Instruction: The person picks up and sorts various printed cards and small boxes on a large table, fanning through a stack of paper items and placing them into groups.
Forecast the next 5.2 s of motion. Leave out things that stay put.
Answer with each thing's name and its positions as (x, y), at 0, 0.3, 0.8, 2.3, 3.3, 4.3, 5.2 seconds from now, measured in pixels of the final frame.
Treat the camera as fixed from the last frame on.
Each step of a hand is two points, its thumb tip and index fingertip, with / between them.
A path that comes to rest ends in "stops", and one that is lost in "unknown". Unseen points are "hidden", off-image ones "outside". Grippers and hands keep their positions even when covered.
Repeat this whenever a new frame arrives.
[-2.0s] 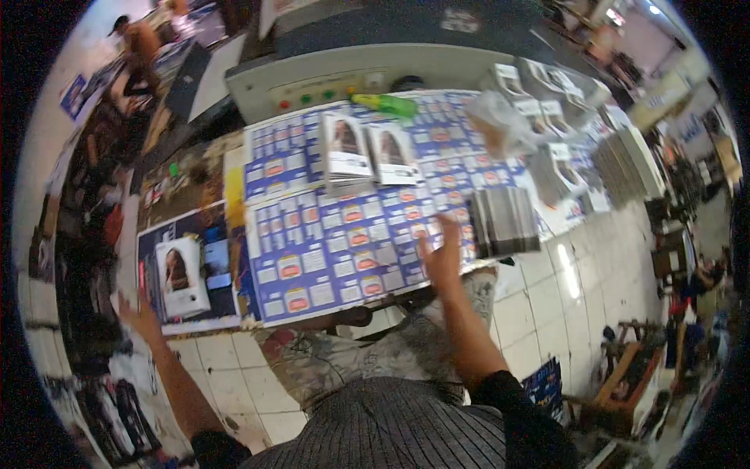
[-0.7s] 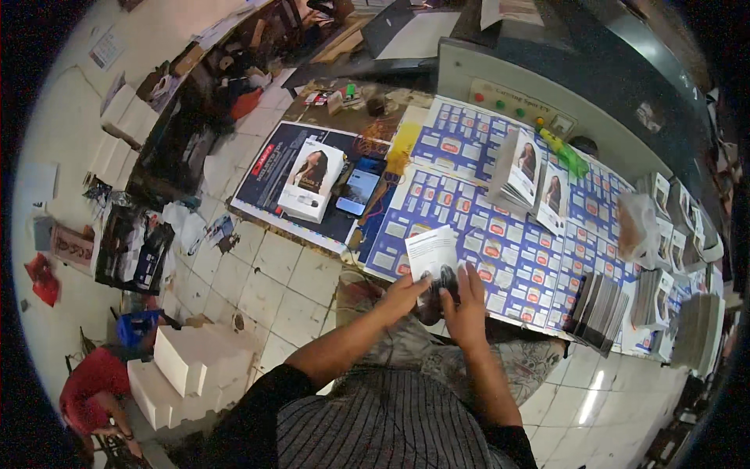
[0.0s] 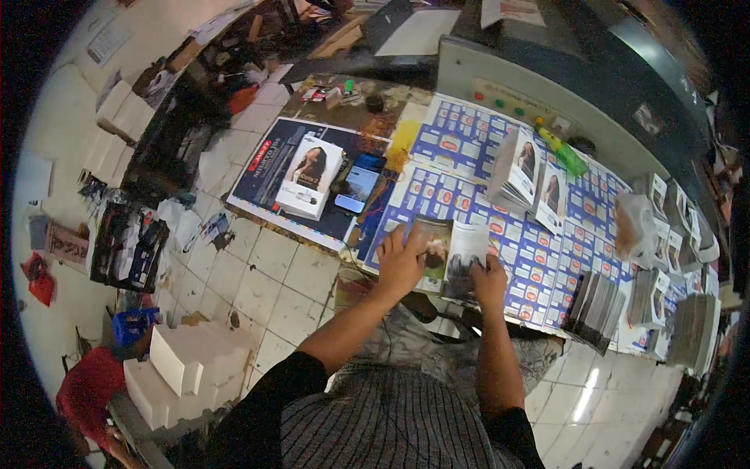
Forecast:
folded brochure with woman's portrait: (448, 258) (442, 256) (425, 254) (418, 252) (418, 253) (417, 251) (402, 216)
left hand: (421, 254)/(421, 227) (437, 269)/(445, 245) (412, 260)/(417, 234) (395, 277)/(408, 229) (392, 280)/(413, 243) (394, 282)/(420, 248) (397, 213)/(395, 205)
right hand: (475, 262)/(482, 251) (484, 252)/(465, 253) (435, 266)/(445, 240) (412, 272)/(423, 241) (421, 275)/(425, 253) (429, 295)/(449, 253) (554, 281)/(577, 273)

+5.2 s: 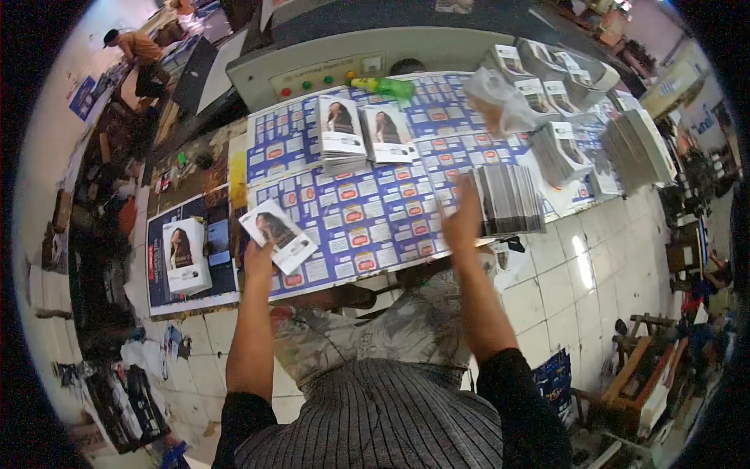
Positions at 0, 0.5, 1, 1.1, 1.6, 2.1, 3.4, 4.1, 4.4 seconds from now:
folded brochure with woman's portrait: hidden (483, 180) (315, 253) (320, 253) (316, 248) (372, 237) (344, 243) stops
left hand: (272, 236)/(270, 230) (316, 250)/(303, 231) (307, 264)/(312, 260) (312, 264)/(319, 260) (311, 257)/(322, 248) (341, 243)/(328, 214) (323, 255)/(323, 229) (329, 274)/(327, 237) (329, 273)/(328, 236)
right hand: (439, 205)/(458, 183) (493, 217)/(494, 195) (367, 230)/(377, 201) (355, 231)/(362, 203) (341, 260)/(344, 250) (398, 230)/(404, 221) (342, 257)/(345, 223) (343, 254)/(345, 222) (345, 247)/(346, 220)

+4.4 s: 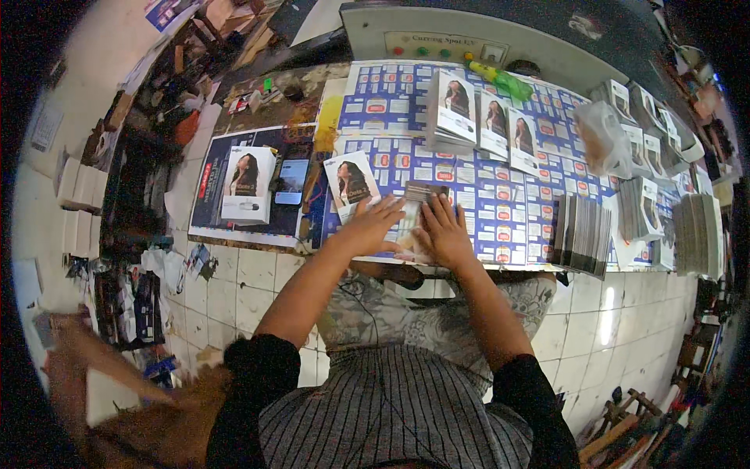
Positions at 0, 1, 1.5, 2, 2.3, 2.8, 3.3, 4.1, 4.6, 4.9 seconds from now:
folded brochure with woman's portrait: (353, 184) (353, 184) (353, 184) (353, 184) (353, 184) (339, 170) hidden hidden hidden hidden
folded brochure with woman's portrait: (420, 220) (423, 224) (421, 222) (421, 220) (400, 199) (367, 203) (258, 175) hidden hidden hidden
thick stack of folded brochures: (248, 183) (248, 183) (248, 183) (248, 183) (248, 183) (248, 183) (248, 183) (252, 187) (251, 187) (214, 197)
left hand: (394, 247)/(405, 210) (394, 250)/(415, 216) (398, 248)/(415, 214) (427, 265)/(439, 233) (370, 220)/(369, 208) (363, 195)/(355, 199) (246, 184)/(231, 178) (259, 190)/(250, 197) (248, 203)/(246, 187) (225, 205)/(224, 198)
right hand: (419, 226)/(428, 199) (472, 194)/(470, 172) (477, 233)/(477, 208) (483, 219)/(501, 193) (437, 223)/(443, 212) (385, 205)/(390, 191) (393, 209)/(395, 199) (388, 217)/(391, 211) (380, 218)/(382, 212) (374, 219)/(381, 203)

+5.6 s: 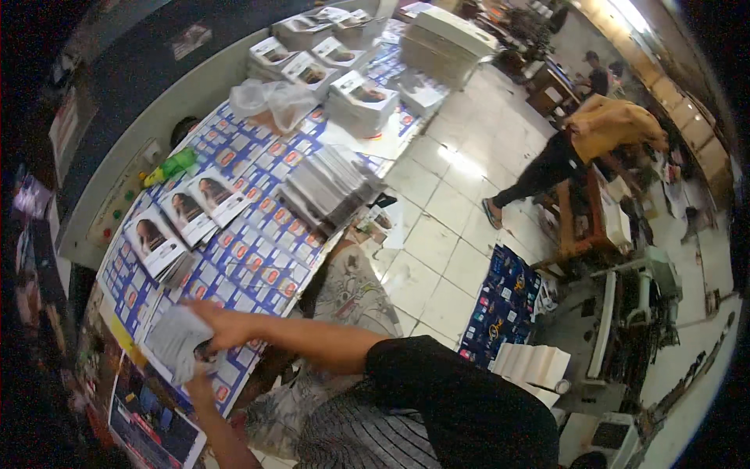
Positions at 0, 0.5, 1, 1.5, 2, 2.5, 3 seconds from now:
thick stack of folded brochures: (178, 342) (191, 322) (198, 322) (187, 328) (195, 331) (195, 335) (204, 346)
left hand: (195, 373)/(183, 365) (223, 341)/(197, 323) (233, 343)/(188, 326) (240, 346)/(197, 323) (224, 344)/(198, 331) (228, 348)/(209, 336) (206, 340)/(201, 335)
right hand: (199, 359)/(171, 300) (224, 338)/(204, 285) (237, 343)/(216, 294) (233, 369)/(191, 343) (229, 343)/(201, 290) (226, 339)/(205, 299) (232, 197)/(249, 181)

